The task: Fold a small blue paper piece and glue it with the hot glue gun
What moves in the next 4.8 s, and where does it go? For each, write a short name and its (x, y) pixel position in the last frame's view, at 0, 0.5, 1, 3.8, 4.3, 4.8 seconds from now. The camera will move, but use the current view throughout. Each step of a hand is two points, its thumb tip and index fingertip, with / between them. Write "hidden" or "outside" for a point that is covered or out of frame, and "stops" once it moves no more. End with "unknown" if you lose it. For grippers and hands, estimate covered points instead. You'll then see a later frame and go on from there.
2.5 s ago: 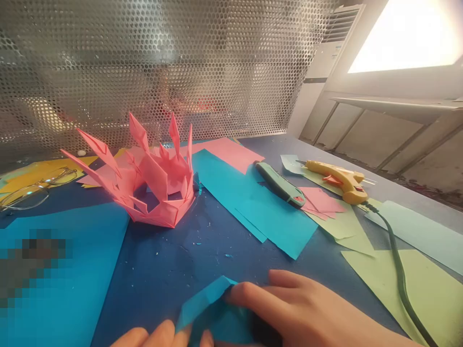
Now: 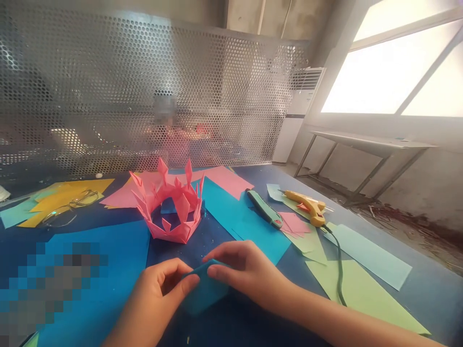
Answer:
small blue folded paper: (205, 287) (207, 285) (210, 282) (204, 280) stops
left hand: (203, 272)/(195, 289) (202, 268)/(189, 287) (203, 272)/(206, 280) unknown
right hand: (204, 274)/(202, 267) (205, 265)/(208, 274) (209, 260)/(206, 270) (226, 294)/(202, 267) (217, 316)/(200, 267) (213, 307)/(206, 289)

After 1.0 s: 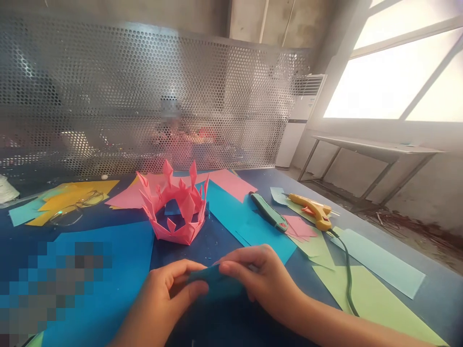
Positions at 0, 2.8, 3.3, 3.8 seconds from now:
right hand: (215, 261)/(211, 272) (231, 297)/(206, 269) (222, 319)/(205, 269) (218, 310)/(211, 292)

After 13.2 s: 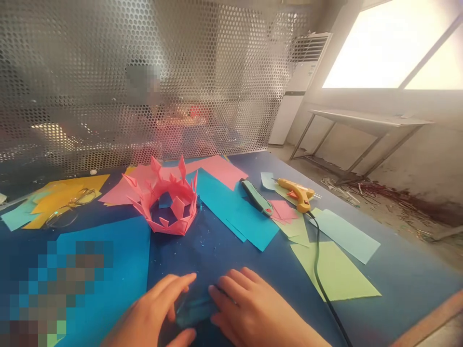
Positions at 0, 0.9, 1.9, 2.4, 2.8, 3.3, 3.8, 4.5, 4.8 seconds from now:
small blue folded paper: (195, 307) (205, 239) (206, 241) (209, 240) (208, 241) (210, 247) (208, 242) (201, 234) (203, 235)
left hand: (185, 320)/(204, 282) (200, 237)/(198, 235) (204, 240)/(203, 234) (210, 244)/(205, 237) (210, 240)/(202, 235) (210, 238)/(199, 232) (207, 235)/(192, 226) (196, 229)/(190, 222) (204, 234)/(196, 223)
right hand: (214, 312)/(212, 295) (207, 247)/(209, 224) (221, 236)/(206, 241) (215, 239)/(213, 252) (213, 238)/(204, 235) (218, 239)/(213, 247) (214, 244)/(208, 249) (219, 247)/(196, 242) (217, 246)/(203, 244)

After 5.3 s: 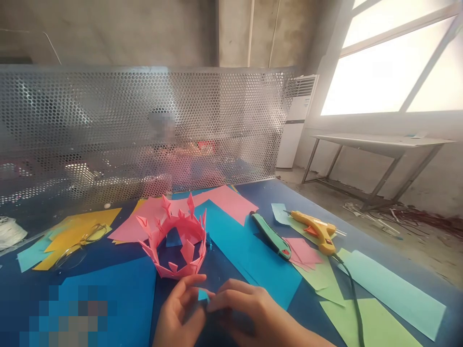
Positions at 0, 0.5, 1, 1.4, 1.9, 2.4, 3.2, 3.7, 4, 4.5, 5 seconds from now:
small blue folded paper: (205, 298) (212, 304) (211, 304) (209, 306) (208, 313) (204, 309) (215, 296) (221, 304) (218, 303) (222, 298) (221, 300)
left hand: (214, 296)/(204, 279) (223, 310)/(216, 297) (227, 314)/(217, 289) (218, 309)/(212, 290) (221, 309)/(217, 306) (217, 300)/(197, 288) (214, 291)/(202, 285) (219, 304)/(215, 293) (223, 305)/(216, 296) (223, 303)/(219, 286) (223, 302)/(216, 295)
right hand: (220, 322)/(205, 317) (212, 321)/(228, 315) (215, 301)/(231, 305) (224, 309)/(210, 295) (217, 301)/(228, 303) (215, 301)/(221, 286) (216, 309)/(215, 279) (221, 303)/(229, 299) (226, 304)/(226, 303) (234, 291)/(222, 313) (228, 295)/(223, 303)

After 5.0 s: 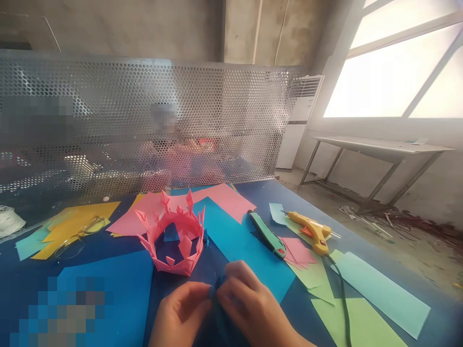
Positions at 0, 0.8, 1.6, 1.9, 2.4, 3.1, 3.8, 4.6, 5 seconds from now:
small blue folded paper: (216, 294) (198, 284) (205, 296) (204, 292) (205, 296) (209, 299) (209, 297) (212, 310) (204, 295)
left hand: (218, 296)/(211, 290) (200, 276)/(193, 269) (208, 284)/(192, 263) (206, 282)/(195, 263) (210, 290)/(200, 269) (220, 299)/(201, 267) (220, 306)/(213, 278) (226, 314)/(216, 311) (219, 309)/(198, 268)
right hand: (223, 290)/(218, 297) (223, 305)/(204, 302) (206, 301)/(214, 306) (210, 307)/(212, 310) (214, 302)/(211, 303) (214, 309)/(215, 298) (213, 301)/(209, 277) (213, 305)/(224, 279) (219, 293)/(227, 283)

